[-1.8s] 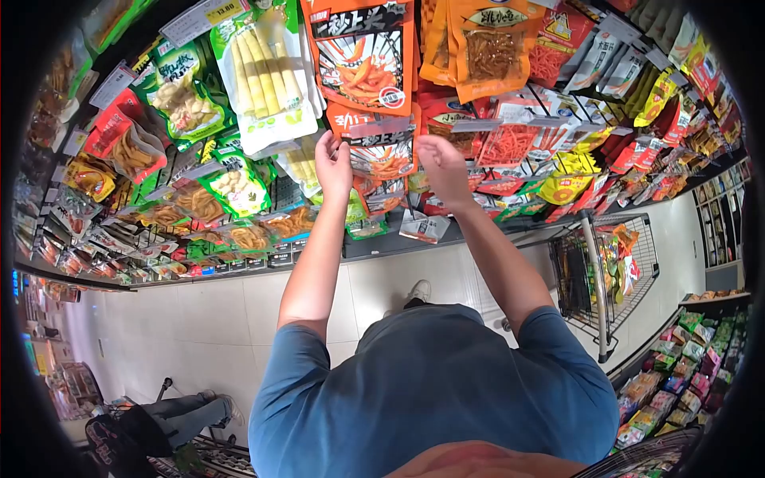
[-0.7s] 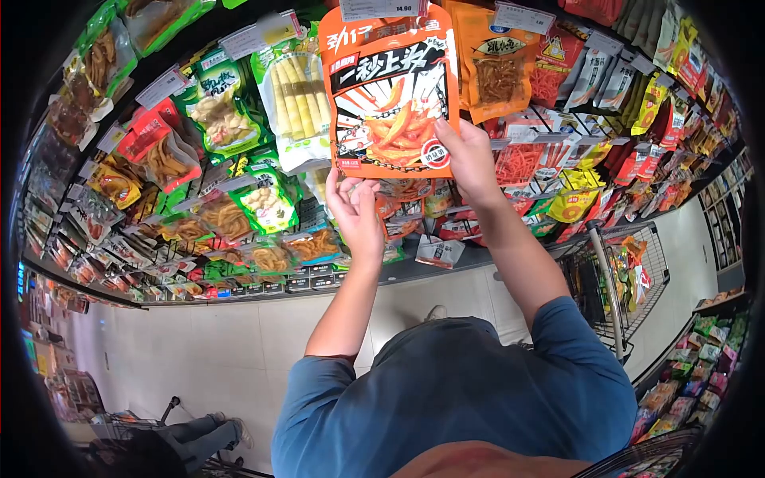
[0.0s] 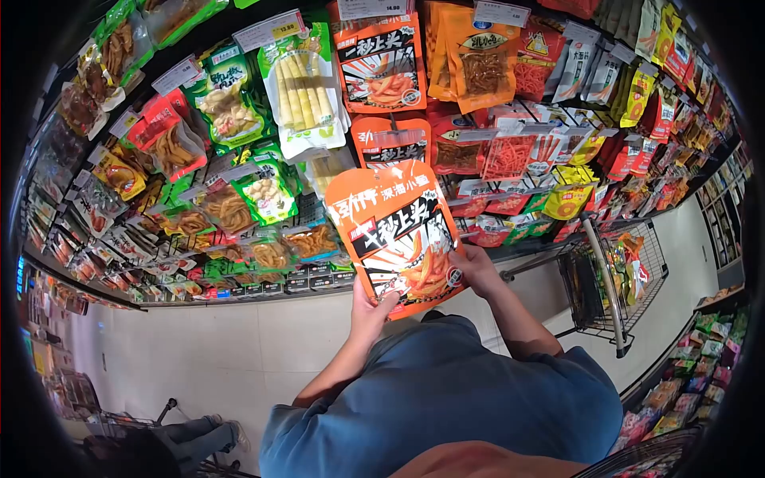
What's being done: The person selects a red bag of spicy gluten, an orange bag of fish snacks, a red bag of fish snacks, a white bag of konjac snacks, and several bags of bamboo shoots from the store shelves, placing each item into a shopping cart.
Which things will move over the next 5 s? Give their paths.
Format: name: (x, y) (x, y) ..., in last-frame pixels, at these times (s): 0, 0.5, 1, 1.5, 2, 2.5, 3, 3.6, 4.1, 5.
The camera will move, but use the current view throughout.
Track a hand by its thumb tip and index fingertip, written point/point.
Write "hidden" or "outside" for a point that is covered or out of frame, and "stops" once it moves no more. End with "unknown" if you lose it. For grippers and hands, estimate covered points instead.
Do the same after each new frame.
large orange fish snack bag: (397, 241) (442, 255) (466, 267) (483, 256) (563, 257) (528, 256) (483, 268) (465, 285) (471, 283) (455, 272)
left hand: (397, 292)/(376, 266) (435, 307)/(422, 278) (451, 313)/(441, 285) (485, 303)/(474, 274) (578, 292)/(570, 264) (537, 299)/(526, 272) (471, 318)/(464, 288) (444, 325)/(445, 303) (442, 318)/(446, 305) (433, 307)/(436, 294)
right hand: (451, 251)/(442, 254) (484, 283)/(478, 280) (500, 300)/(496, 299) (529, 287)/(522, 286) (596, 283)/(589, 278) (567, 280)/(560, 276) (514, 292)/(503, 289) (494, 295)/(483, 291) (496, 292)/(484, 284) (489, 290)/(479, 283)

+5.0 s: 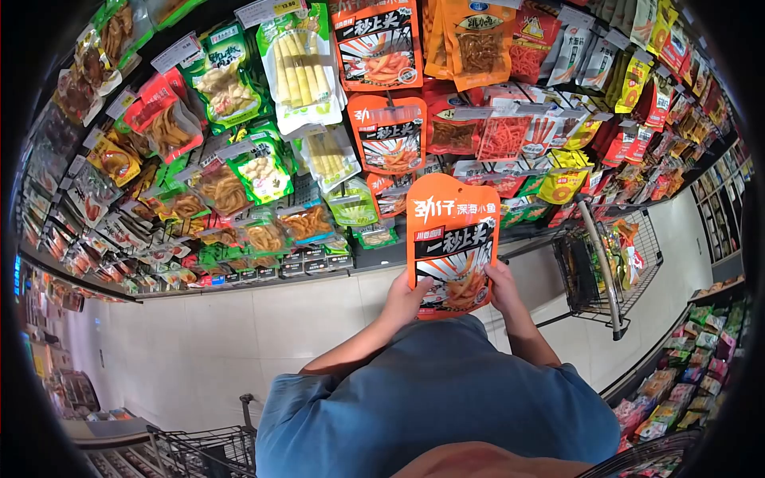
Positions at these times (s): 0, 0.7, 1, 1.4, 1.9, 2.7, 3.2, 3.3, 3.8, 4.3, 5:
large orange fish snack bag: (452, 249) (451, 248) (446, 249) (442, 255) (397, 254) (368, 254) (368, 255) (369, 255) (364, 256) (367, 257) (363, 266)
smaller orange fish snack bag: (388, 135) (388, 135) (388, 135) (388, 135) (388, 135) (394, 133) (393, 130) (394, 130) (399, 128) (405, 127) (389, 133)
left hand: (431, 279)/(434, 266) (432, 278)/(435, 267) (430, 278)/(432, 267) (429, 282)/(429, 270) (392, 281)/(389, 271) (366, 280)/(364, 274) (367, 282)/(365, 274) (367, 282)/(365, 275) (363, 286)/(362, 279) (366, 286)/(365, 279) (361, 291)/(359, 285)
right hand: (486, 265)/(476, 257) (486, 271)/(475, 265) (484, 272)/(473, 267) (480, 272)/(469, 270) (409, 183)/(407, 173) (367, 141)/(361, 117) (375, 146)/(367, 128) (365, 144)/(358, 125) (355, 129)/(353, 115) (377, 143)/(373, 122) (409, 208)/(404, 203)

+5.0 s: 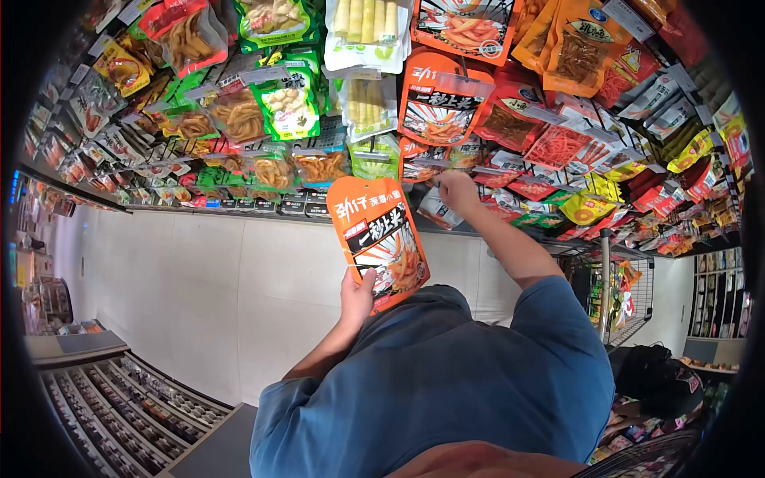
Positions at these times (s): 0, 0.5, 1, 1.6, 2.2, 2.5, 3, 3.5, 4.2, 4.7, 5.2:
large orange fish snack bag: (380, 241) (367, 259) (366, 262) (369, 263) (370, 251) (371, 251) (385, 259) (391, 259) (392, 252) (391, 254) (397, 252)
large orange fish snack bag: (464, 14) (464, 14) (464, 14) (464, 14) (464, 14) (464, 14) (464, 14) (464, 14) (464, 14) outside (489, 12)
smaller orange fish snack bag: (442, 102) (442, 102) (442, 102) (442, 102) (445, 103) (454, 118) (452, 117) (454, 115) (457, 108) stops
left hand: (372, 269)/(371, 261) (364, 287)/(363, 280) (365, 292)/(363, 284) (366, 293)/(364, 284) (358, 283)/(357, 271) (360, 285)/(359, 272) (372, 291)/(370, 279) (377, 291)/(377, 279) (378, 283)/(377, 271) (379, 286)/(378, 274) (384, 286)/(383, 273)
right hand: (443, 188)/(439, 181) (398, 161)/(401, 147) (406, 174)/(408, 159) (416, 176)/(416, 170) (463, 129)/(460, 132) (479, 133)/(470, 133) (479, 131)/(472, 131) (482, 126)/(474, 127) (513, 108)/(513, 96) (493, 18)/(503, 23) (538, 25)/(529, 26)

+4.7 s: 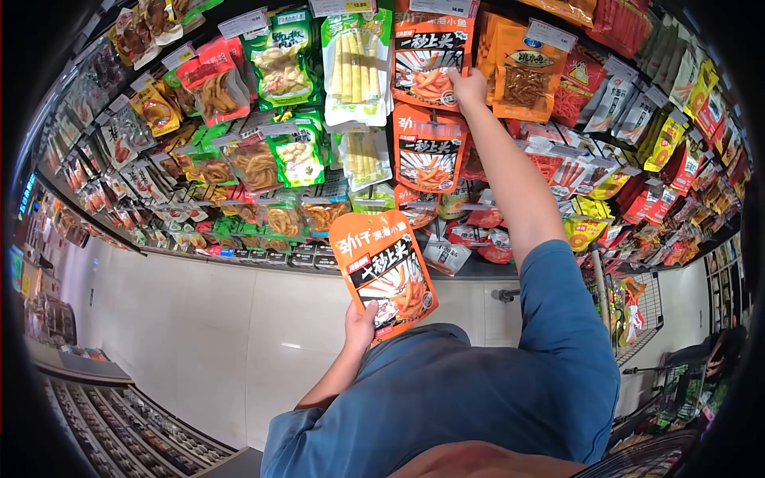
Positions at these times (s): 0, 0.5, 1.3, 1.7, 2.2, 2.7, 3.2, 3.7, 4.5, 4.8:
large orange fish snack bag: (384, 274) (389, 272) (382, 264) (395, 261) (388, 260) (383, 263) (396, 263) hidden hidden hidden
large orange fish snack bag: (430, 56) (438, 65) (417, 252) (432, 257) (430, 258) (416, 270) (402, 259) (395, 254) stops
left hand: (374, 302)/(374, 292) (379, 300)/(378, 291) (383, 291)/(386, 280) (394, 289)/(399, 280) (389, 289)/(394, 279) (377, 290)/(387, 283) (383, 288)/(386, 275) (375, 284)/(383, 277) stops
right hand: (452, 69)/(462, 71) (477, 66)/(473, 69) (459, 248)/(449, 249) (473, 257)/(463, 256) (465, 260)/(457, 258) (446, 271)/(439, 268) (434, 265)/(429, 261) (444, 114)/(450, 103) (466, 56)/(469, 59) (477, 59)/(476, 62)

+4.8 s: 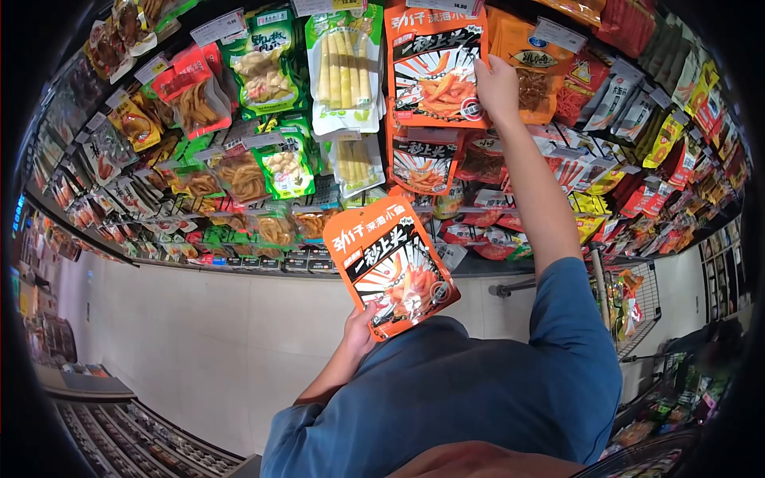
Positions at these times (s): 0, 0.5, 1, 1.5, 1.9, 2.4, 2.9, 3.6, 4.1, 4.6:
large orange fish snack bag: hidden hidden hidden hidden hidden hidden hidden (514, 278) (622, 269) (635, 293)
large orange fish snack bag: (391, 265) (393, 272) (396, 277) (397, 283) (393, 285) (388, 287) (403, 278) (534, 279) (635, 285) (642, 294)
large orange fish snack bag: (438, 66) (467, 82) (489, 70) (456, 77) (441, 61) (421, 68) stops
left hand: (372, 302)/(379, 290) (373, 307)/(382, 296) (376, 312)/(384, 301) (376, 317)/(386, 306) unknown
right hand: (478, 60)/(477, 63) (516, 65)/(506, 64) (530, 68)/(514, 65) (504, 72)/(491, 68) (481, 55)/(476, 58) (463, 86)/(467, 75) (458, 262)/(437, 264) (548, 307)/(537, 292) (641, 310)/(632, 301) (633, 300)/(630, 298)

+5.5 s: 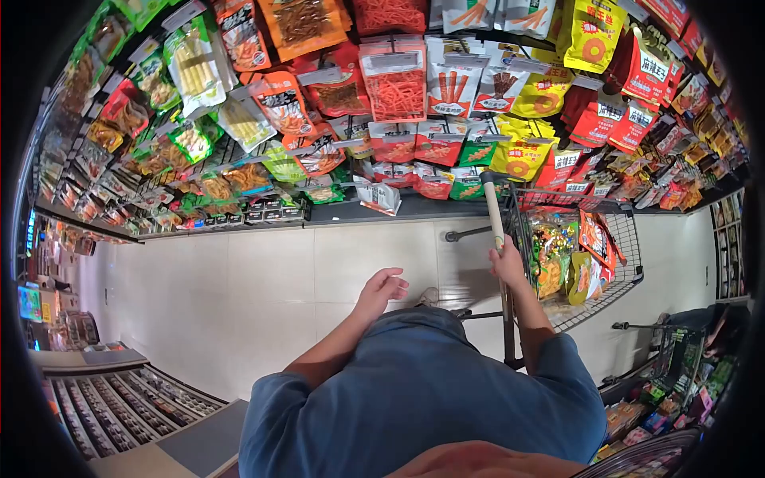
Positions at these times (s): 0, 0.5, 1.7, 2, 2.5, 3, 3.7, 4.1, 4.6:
metal shopping cart: (568, 257) (506, 326) (366, 402) (341, 413) (297, 405) (243, 381) (199, 333) (188, 300) (177, 280)
left hand: (394, 279)/(401, 272) (337, 356)/(346, 348) (317, 436)/(313, 429) (312, 459)/(310, 457) (310, 463)/(308, 463) (296, 441)/(297, 439) (262, 343)/(254, 340) (246, 294)/(235, 293) (228, 258)/(218, 258)
right hand: (492, 251)/(498, 239) (423, 334)/(429, 318) (325, 465)/(328, 454) outside/(327, 475) outside/(323, 474) (303, 420)/(310, 416) (251, 335)/(247, 333) (306, 193)/(307, 190) (310, 147)/(311, 148)

